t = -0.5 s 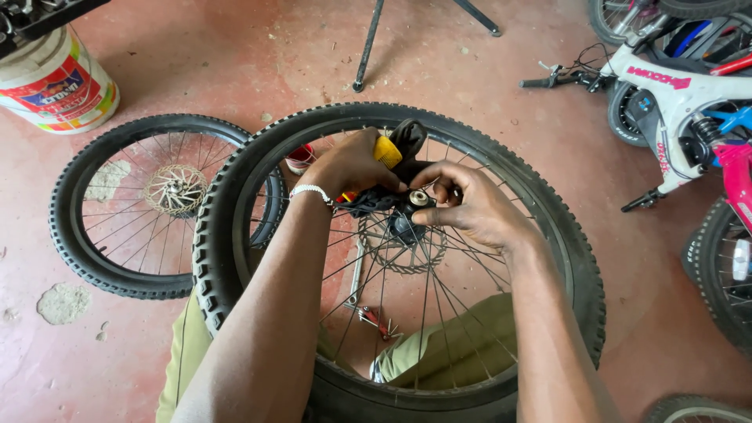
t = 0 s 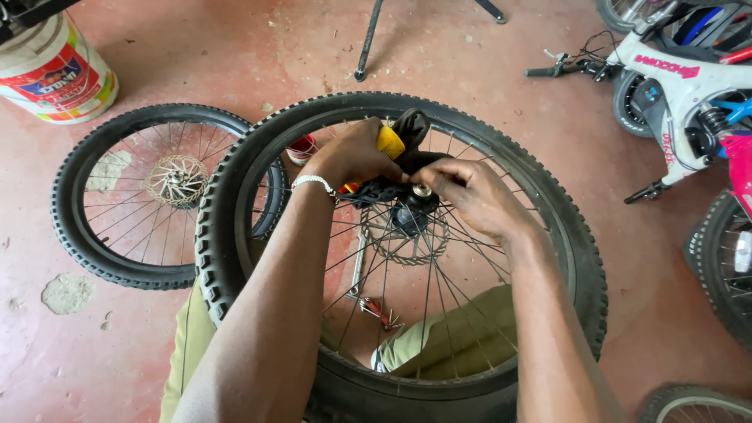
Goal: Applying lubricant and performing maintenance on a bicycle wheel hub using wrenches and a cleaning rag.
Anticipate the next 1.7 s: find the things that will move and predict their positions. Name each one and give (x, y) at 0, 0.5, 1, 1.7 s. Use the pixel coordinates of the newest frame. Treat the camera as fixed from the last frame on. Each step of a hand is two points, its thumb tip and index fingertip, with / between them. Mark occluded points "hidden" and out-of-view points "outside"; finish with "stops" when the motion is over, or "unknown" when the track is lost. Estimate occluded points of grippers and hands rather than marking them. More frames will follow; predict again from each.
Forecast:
right hand: (421, 177)/(420, 183) (440, 143)/(424, 177) (414, 199)/(426, 182) (435, 201)/(439, 179)

